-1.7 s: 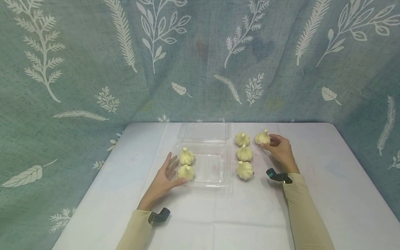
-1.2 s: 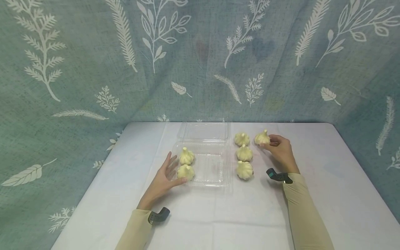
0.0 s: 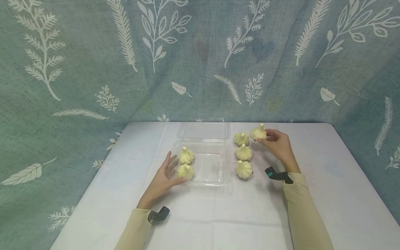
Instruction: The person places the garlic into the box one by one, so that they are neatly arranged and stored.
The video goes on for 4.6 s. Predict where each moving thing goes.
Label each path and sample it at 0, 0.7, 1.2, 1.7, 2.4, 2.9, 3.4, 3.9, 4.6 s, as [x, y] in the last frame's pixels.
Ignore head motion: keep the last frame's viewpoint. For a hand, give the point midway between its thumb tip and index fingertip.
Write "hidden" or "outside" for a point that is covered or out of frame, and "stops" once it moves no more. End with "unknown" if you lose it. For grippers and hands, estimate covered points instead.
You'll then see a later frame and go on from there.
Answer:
garlic bulb: [259, 133] [256, 131] [252, 130] [245, 131] [231, 137] [225, 139] [215, 139] [207, 144] [201, 152]
right hand: [253, 134] [250, 132] [247, 131] [241, 132] [225, 138] [219, 141] [210, 141] [201, 146] [196, 153]

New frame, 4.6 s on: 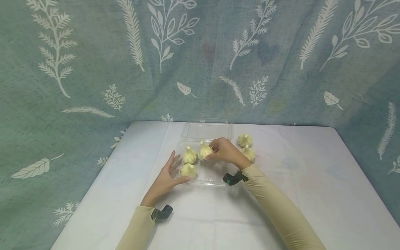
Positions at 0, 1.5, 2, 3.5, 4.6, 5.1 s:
right hand: [200, 153] [198, 155] [204, 147] [248, 136] [245, 149] [243, 152]

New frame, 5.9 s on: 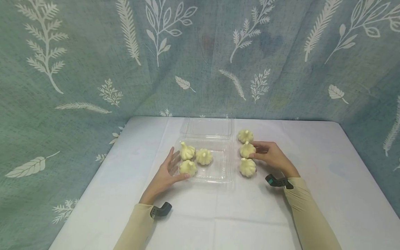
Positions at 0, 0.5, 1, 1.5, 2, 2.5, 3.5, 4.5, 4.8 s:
garlic bulb: [248, 150] [247, 150] [249, 148] [249, 145] [247, 142] [242, 141] [229, 146] [213, 159] [211, 161]
right hand: [242, 149] [242, 149] [243, 148] [244, 145] [242, 142] [237, 142] [224, 147] [208, 159] [206, 161]

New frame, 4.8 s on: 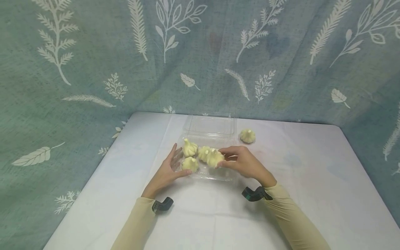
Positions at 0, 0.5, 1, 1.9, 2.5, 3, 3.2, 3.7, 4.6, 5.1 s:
garlic bulb: [215, 158] [212, 162] [210, 163] [205, 165] stops
right hand: [210, 158] [207, 162] [204, 164] [203, 169] [203, 169] [203, 162] [207, 155] [226, 140] [255, 124] [261, 123]

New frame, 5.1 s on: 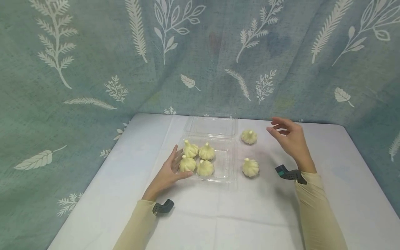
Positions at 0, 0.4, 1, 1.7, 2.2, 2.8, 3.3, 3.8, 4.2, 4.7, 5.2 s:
right hand: [261, 123] [261, 126] [255, 132] [249, 137] [247, 137] stops

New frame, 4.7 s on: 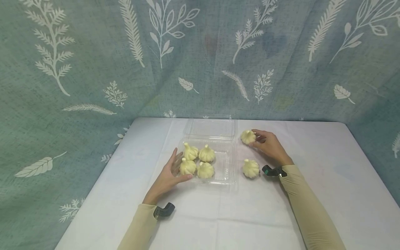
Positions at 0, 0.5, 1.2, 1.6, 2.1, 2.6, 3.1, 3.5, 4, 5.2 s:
garlic bulb: [248, 137] [250, 136] [249, 133] [246, 133] [241, 135] [235, 137] [231, 139] [227, 142] [223, 147] [220, 153]
right hand: [243, 137] [244, 136] [243, 135] [241, 135] [235, 136] [229, 140] [225, 141] [222, 144] [217, 149] [214, 154]

